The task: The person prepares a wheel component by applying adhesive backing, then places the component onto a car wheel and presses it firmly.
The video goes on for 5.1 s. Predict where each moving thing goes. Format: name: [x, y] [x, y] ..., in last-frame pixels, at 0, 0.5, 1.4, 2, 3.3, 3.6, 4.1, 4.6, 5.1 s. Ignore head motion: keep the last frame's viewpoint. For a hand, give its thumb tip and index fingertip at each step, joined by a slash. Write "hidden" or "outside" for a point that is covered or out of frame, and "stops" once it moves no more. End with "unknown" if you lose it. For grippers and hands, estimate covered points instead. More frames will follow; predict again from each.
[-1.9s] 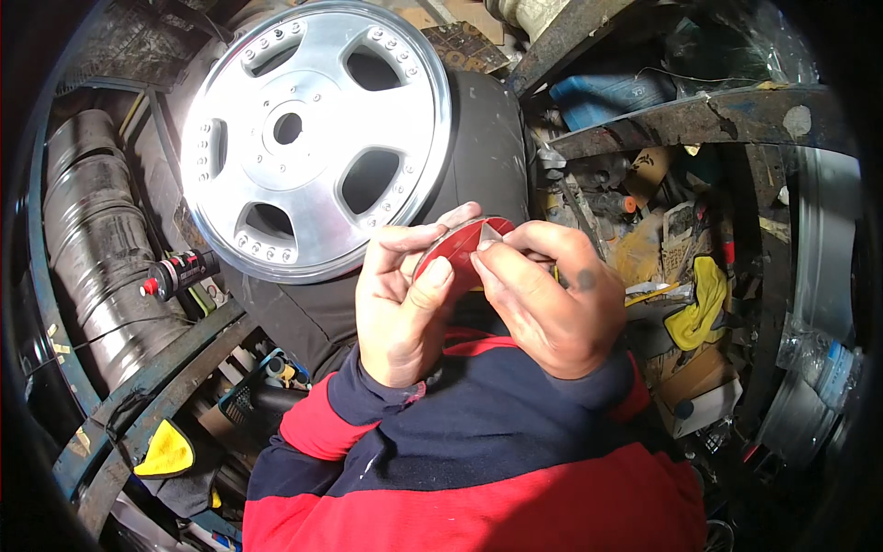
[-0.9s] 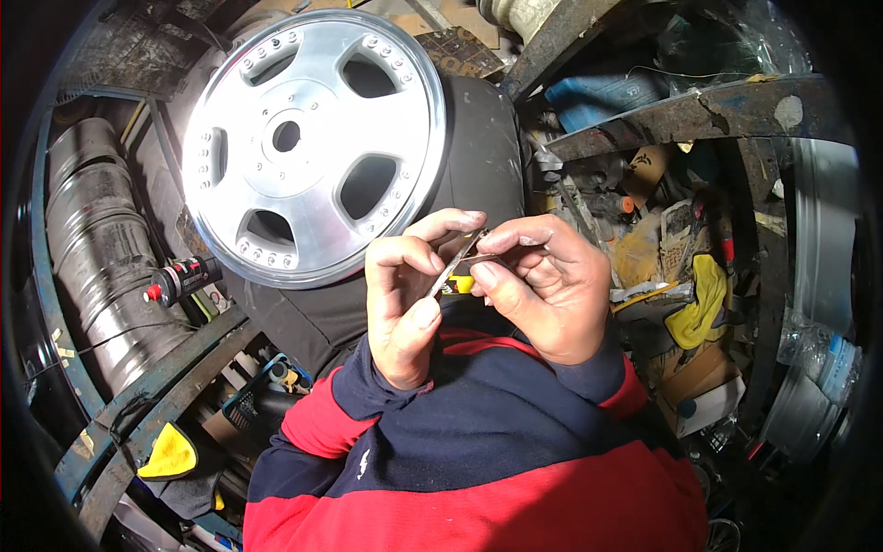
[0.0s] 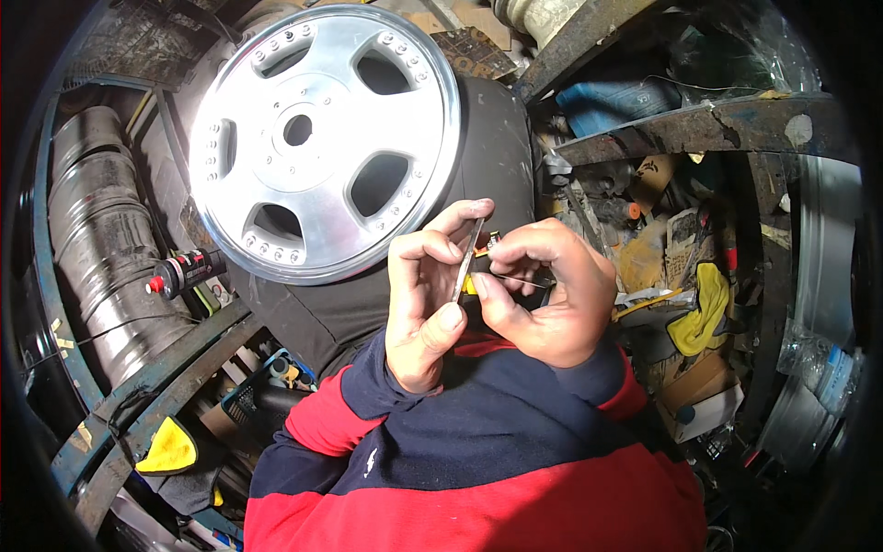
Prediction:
round wheel cap with red adhesive backing: [466, 259] [466, 262] [463, 263] [470, 265] [459, 263] [452, 254] [441, 277] [430, 284] [430, 295]
snap-off knife blade: [513, 277] [485, 254] [487, 254] [489, 254] hidden hidden [540, 286] [522, 286] [481, 293]
left hand: [462, 319]/[450, 245] [476, 326]/[451, 251] [468, 326]/[451, 250] [471, 330]/[461, 257] [472, 333]/[441, 253] [455, 324]/[434, 241] [432, 265]/[440, 230] [431, 269]/[427, 247] [427, 288]/[426, 263]
right hand: [479, 278]/[499, 256] [480, 267]/[493, 252] [484, 272]/[490, 248] [485, 272]/[499, 255] [470, 274]/[489, 259] [467, 274]/[481, 258] [537, 299]/[537, 272] [508, 302]/[502, 282] [483, 313]/[489, 277]

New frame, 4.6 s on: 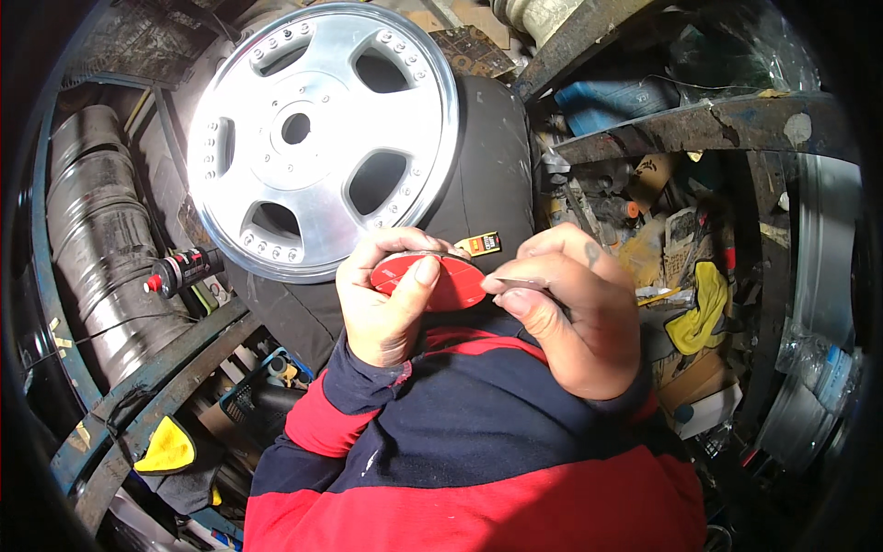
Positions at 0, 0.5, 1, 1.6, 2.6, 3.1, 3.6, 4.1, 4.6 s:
round wheel cap with red adhesive backing: [429, 282] [429, 292] [427, 292] [432, 291] [427, 291] [427, 289] [449, 241] [449, 240] [450, 248]
snap-off knife blade: [521, 284] [480, 291] [477, 287] [479, 287] [489, 290] [490, 296] [508, 291] hidden hidden
left hand: [431, 267]/[426, 244] [427, 285]/[425, 260] [430, 283]/[425, 259] [434, 281]/[426, 255] [442, 283]/[437, 262] [445, 288]/[435, 264] [433, 271]/[422, 252] [439, 268]/[435, 255] [443, 273]/[436, 259]
right hand: [507, 300]/[501, 280] [483, 310]/[488, 274] [479, 305]/[481, 274] [479, 304]/[487, 278] [474, 296]/[480, 266] [467, 299]/[459, 268] [483, 267]/[475, 231] [476, 271]/[475, 232] [476, 273]/[474, 235]

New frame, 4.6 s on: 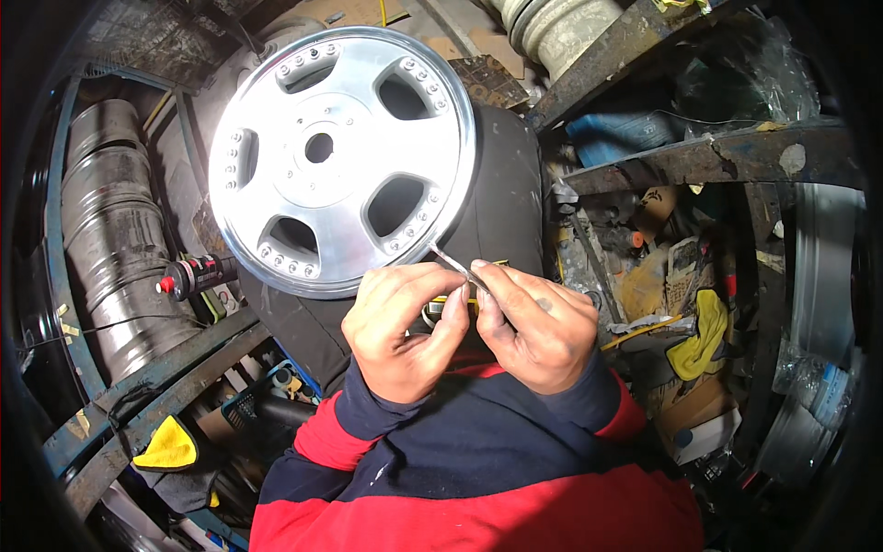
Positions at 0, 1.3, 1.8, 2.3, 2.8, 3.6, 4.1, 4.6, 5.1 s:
round wheel cap with red adhesive backing: [466, 273] [497, 274] [571, 245] [487, 277] [466, 289] [468, 289] [468, 290] stops
snap-off knife blade: hidden hidden hidden hidden [522, 276] [526, 265] [542, 291] [533, 276] [532, 280]
red tape liner strip: hidden [468, 256] [432, 296] hidden hidden hidden hidden hidden hidden
left hand: [459, 296]/[454, 282] [469, 295]/[445, 269] [435, 312]/[424, 313] [490, 293]/[480, 228] [471, 285]/[439, 239] [471, 290]/[440, 241] [475, 293]/[447, 253] stops
right hand: [489, 297]/[489, 262] [532, 268]/[525, 250] [603, 232]/[584, 219] [535, 261]/[532, 242] [515, 290]/[517, 259] [519, 279]/[521, 253] [515, 295]/[508, 273] [525, 289]/[528, 269] [522, 291]/[526, 270]

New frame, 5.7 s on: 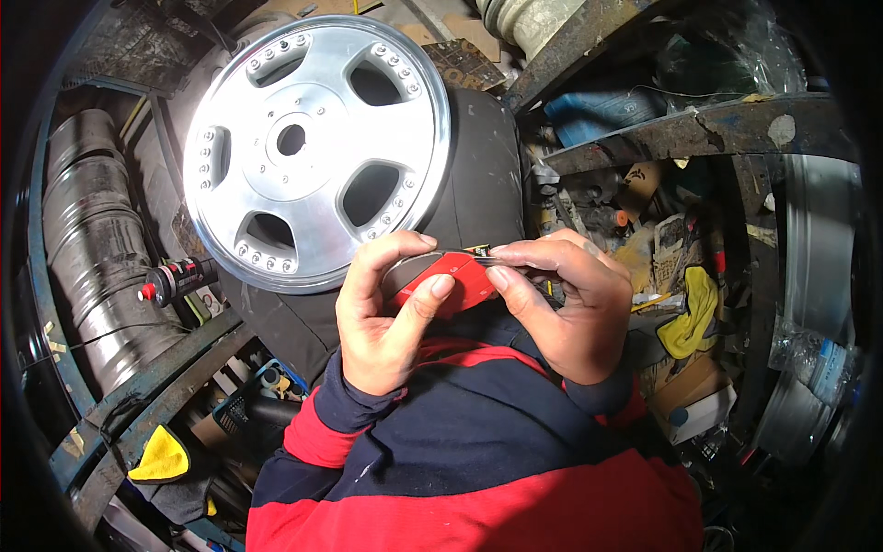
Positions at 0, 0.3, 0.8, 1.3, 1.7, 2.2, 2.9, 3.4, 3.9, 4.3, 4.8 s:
round wheel cap with red adhesive backing: [441, 283] [431, 288] [431, 257] [430, 239] [429, 245] [431, 259] [480, 249] [465, 245] [517, 225] [475, 250] [442, 254]
snap-off knife blade: [510, 264] [493, 270] hidden hidden hidden hidden hidden hidden hidden hidden [518, 270]
red tape liner strip: hidden hidden hidden hidden hidden [429, 253] [454, 247] [440, 243] [371, 305] hidden hidden
left hand: [444, 287]/[422, 243] [432, 290]/[425, 248] [427, 263]/[400, 229] [441, 270]/[437, 252] [439, 269]/[432, 259] [423, 268]/[414, 260] [464, 281]/[432, 255] [446, 252]/[421, 243] [378, 311]/[355, 310] [476, 293]/[448, 213] [469, 265]/[422, 198]
right hand: [503, 272]/[507, 252] [485, 284]/[475, 260] [477, 274]/[473, 246] [474, 268]/[466, 239] [463, 273]/[460, 241] [477, 259]/[477, 239] [522, 245]/[519, 232] [511, 248]/[511, 230] [549, 210]/[529, 205] [525, 229]/[511, 220] [517, 260]/[506, 230]

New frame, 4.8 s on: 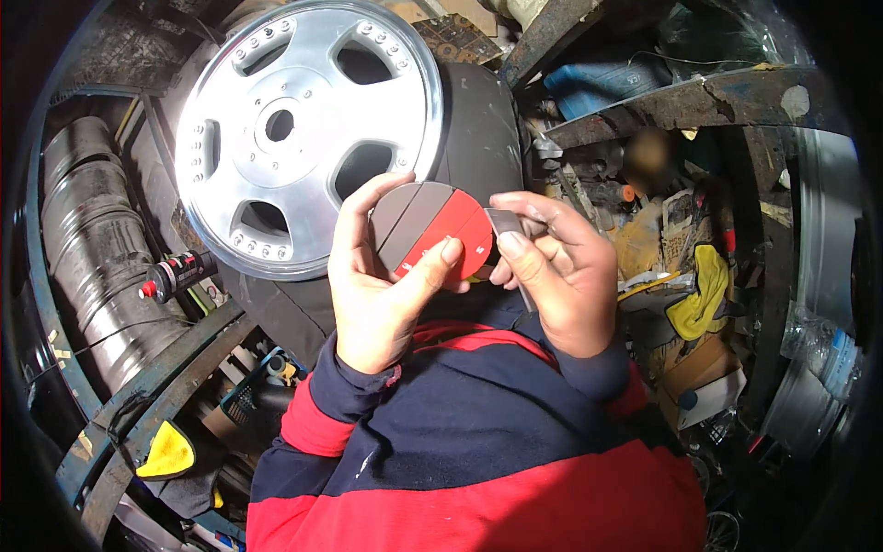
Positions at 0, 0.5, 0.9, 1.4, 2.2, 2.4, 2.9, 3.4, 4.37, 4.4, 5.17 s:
round wheel cap with red adhesive backing: [430, 233] [425, 235] [428, 239] [434, 243] [430, 244] [427, 243] [413, 251] [390, 274] hidden hidden [392, 293]
snap-off knife blade: [513, 248] [503, 252] [504, 247] [511, 238] [507, 229] [508, 228] [493, 241] [462, 260] [457, 275] stops
left hand: [459, 244]/[407, 175] [454, 247]/[399, 179] [455, 251]/[403, 181] [456, 256]/[405, 187] [453, 250]/[408, 188] [452, 248]/[404, 187] [439, 244]/[395, 214] [411, 278]/[376, 239] unknown
right hand: [512, 238]/[499, 206] [494, 249]/[494, 211] [495, 245]/[494, 210] [497, 252]/[497, 218] [498, 246]/[499, 221] [500, 243]/[501, 223] [482, 258]/[482, 236] [462, 274]/[454, 255] [451, 289]/[444, 263] stops

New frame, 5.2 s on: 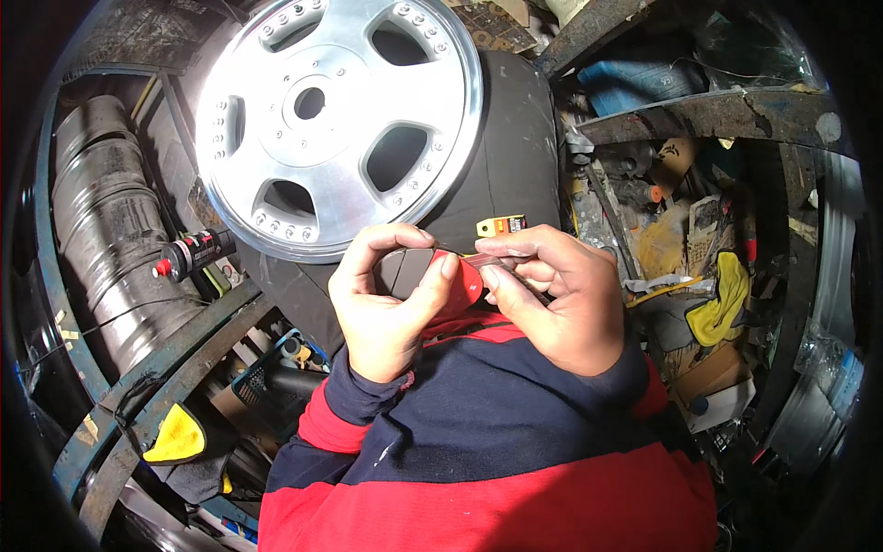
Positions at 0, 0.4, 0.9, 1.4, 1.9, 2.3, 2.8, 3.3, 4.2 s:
snap-off knife blade: [501, 266] [499, 267] [500, 265] [507, 275] [500, 267] [501, 270] [493, 257] [512, 250] [506, 275]
left hand: [447, 263]/[422, 240] [443, 259]/[419, 238] [444, 256]/[419, 235] [446, 256]/[421, 233] [447, 260]/[421, 235] [452, 266]/[419, 235] [449, 262]/[420, 232] [446, 256]/[421, 230] [457, 279]/[444, 247]
right hand: [493, 276]/[488, 248] [488, 272]/[484, 246] [487, 269]/[486, 242] [488, 271]/[485, 242] [487, 274]/[487, 244] [494, 278]/[488, 250] [495, 263]/[483, 239] [513, 235]/[505, 209] [479, 272]/[479, 266]

